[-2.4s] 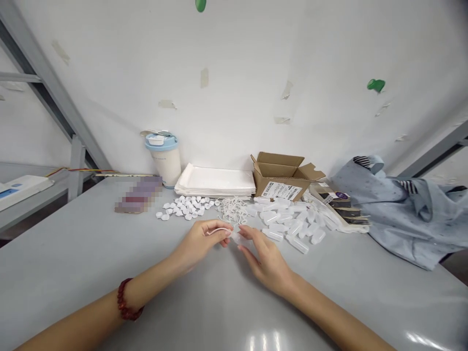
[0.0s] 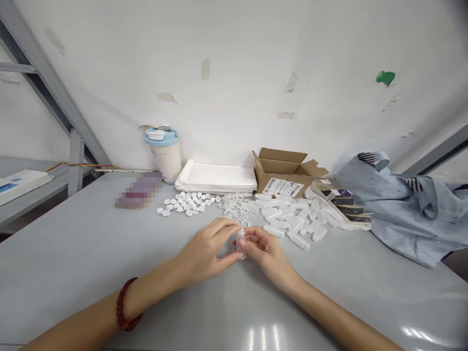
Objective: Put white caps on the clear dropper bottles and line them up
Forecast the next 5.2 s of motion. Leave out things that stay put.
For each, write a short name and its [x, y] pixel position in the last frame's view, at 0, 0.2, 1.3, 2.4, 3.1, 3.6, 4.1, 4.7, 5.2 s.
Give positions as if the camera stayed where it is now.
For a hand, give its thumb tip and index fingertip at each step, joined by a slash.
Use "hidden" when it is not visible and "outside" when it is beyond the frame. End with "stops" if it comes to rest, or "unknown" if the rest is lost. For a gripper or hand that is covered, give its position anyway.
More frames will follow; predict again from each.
clear dropper bottle: [241, 247] [240, 249] [159, 243] stops
white cap with thin strap: [241, 230] [241, 232] [166, 224] [169, 227] stops
clear dropper bottle: hidden hidden hidden hidden [270, 232] [262, 231] [250, 243] [249, 239] [248, 243]
left hand: [238, 250]/[245, 233] [241, 260]/[248, 237] [156, 254]/[168, 232] [238, 223]/[242, 229] [231, 225]/[236, 229] [233, 231]/[239, 233] [239, 237]/[247, 236] [239, 237]/[244, 239] [245, 239]/[243, 241]
right hand: [240, 240]/[240, 238] [239, 240]/[238, 239] [231, 251]/[228, 244] [266, 224]/[259, 222] [277, 236]/[267, 230] [260, 234]/[253, 225] [246, 247]/[241, 235] [249, 243]/[244, 230] [247, 246]/[244, 240]

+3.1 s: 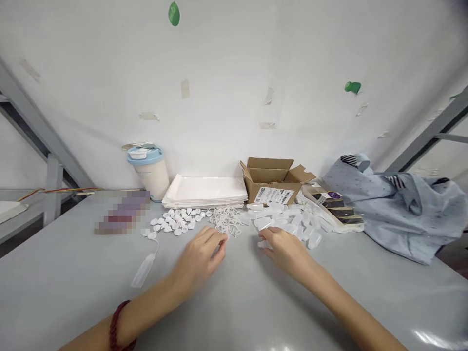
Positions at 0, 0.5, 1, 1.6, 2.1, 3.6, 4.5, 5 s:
clear dropper bottle: [265, 244] [255, 244] [241, 260] [239, 257] [237, 261] [234, 271] [230, 276] [161, 267]
white cap with thin strap: hidden [226, 247] [235, 248] [232, 246] [228, 253] [227, 255] [230, 253] [167, 244]
left hand: [222, 241]/[227, 246] [224, 249]/[230, 251] [230, 255]/[239, 252] [230, 255]/[236, 256] [236, 257]/[235, 259] [234, 260]/[235, 255] [232, 285]/[242, 269] [159, 278]/[172, 256]
right hand: [271, 248]/[261, 242] [254, 248]/[246, 238] [238, 265]/[233, 253] [241, 261]/[234, 248] [238, 265]/[235, 258] [231, 272]/[227, 255] [229, 267]/[229, 260] [222, 273]/[223, 271]

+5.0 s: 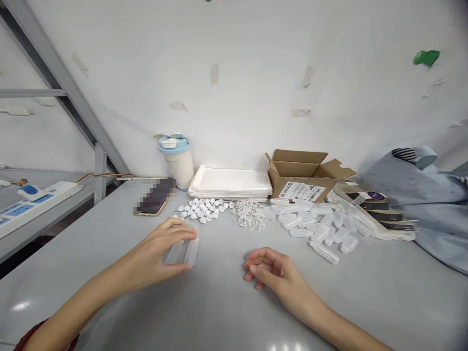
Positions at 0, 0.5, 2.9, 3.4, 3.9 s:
clear dropper bottle: [192, 252] [185, 252] stops
right hand: [249, 265]/[248, 263] [246, 267]/[247, 267] [248, 269]/[247, 265] [278, 226]/[261, 214] [272, 227]/[263, 223]

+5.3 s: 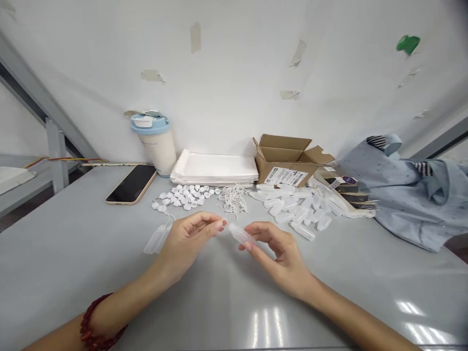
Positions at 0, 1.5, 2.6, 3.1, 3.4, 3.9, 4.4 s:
clear dropper bottle: [242, 236] [242, 252] [241, 249] [222, 245] [176, 235] [176, 241] [174, 241]
white cap with thin strap: [224, 224] [240, 231] [240, 228] [224, 223] [180, 216] [182, 224] [180, 224]
left hand: [223, 222]/[224, 224] [230, 248]/[243, 241] [236, 260]/[246, 236] [217, 254]/[227, 231] [176, 247]/[182, 223] [170, 251]/[180, 225] [167, 250]/[179, 224]
right hand: [246, 245]/[245, 233] [240, 257]/[240, 239] [243, 247]/[239, 235] [232, 266]/[221, 244] [232, 259]/[225, 244] stops

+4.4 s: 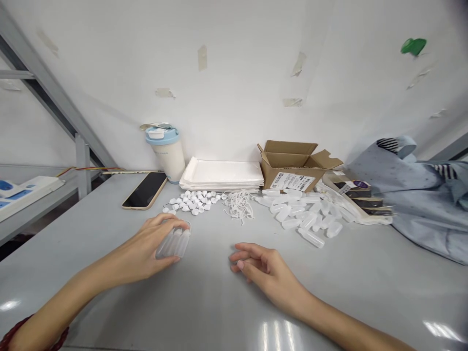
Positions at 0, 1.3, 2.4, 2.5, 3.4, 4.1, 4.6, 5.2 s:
clear dropper bottle: hidden hidden [277, 217] [275, 216] [253, 235] [254, 237] [255, 239] [255, 241]
white cap with thin strap: hidden hidden [231, 220] [232, 220] [242, 227] [245, 225] [250, 227] [253, 229]
left hand: [176, 254]/[187, 228] [228, 221]/[238, 223] [234, 222]/[230, 221] [235, 224]/[232, 224] [240, 229]/[244, 229] [238, 231]/[249, 231] [243, 240]/[260, 239] [241, 239]/[257, 235]
right hand: [238, 263]/[231, 249] [285, 213]/[281, 213] [277, 217]/[273, 218] [277, 220]/[273, 221] [255, 242]/[255, 229] [255, 245]/[251, 225] [256, 245]/[249, 224] [255, 245]/[254, 233]

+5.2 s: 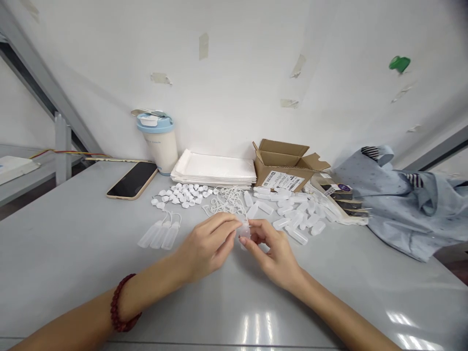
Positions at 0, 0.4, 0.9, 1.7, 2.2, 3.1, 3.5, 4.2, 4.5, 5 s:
clear dropper bottle: [244, 235] [245, 236] [246, 238] [212, 237] [181, 238] stops
white cap with thin strap: [244, 222] [245, 223] [246, 223] [214, 219] [186, 219] [188, 221] [187, 218] [186, 222] [188, 222] hidden
left hand: [231, 232]/[247, 228] [232, 232]/[246, 230] [235, 236]/[249, 229] [212, 245]/[218, 225] [181, 248]/[188, 228] [185, 255]/[193, 228] [184, 255]/[190, 230] [182, 251]/[189, 229] [184, 248]/[191, 225] [203, 208]/[210, 211]
right hand: [245, 238]/[245, 227] [244, 238]/[245, 226] [244, 235]/[248, 232] [240, 235]/[237, 228] [242, 231]/[239, 226] [242, 231]/[239, 227] [241, 231]/[239, 228] [243, 231]/[241, 228] [244, 228]/[241, 226] [260, 217]/[250, 208]

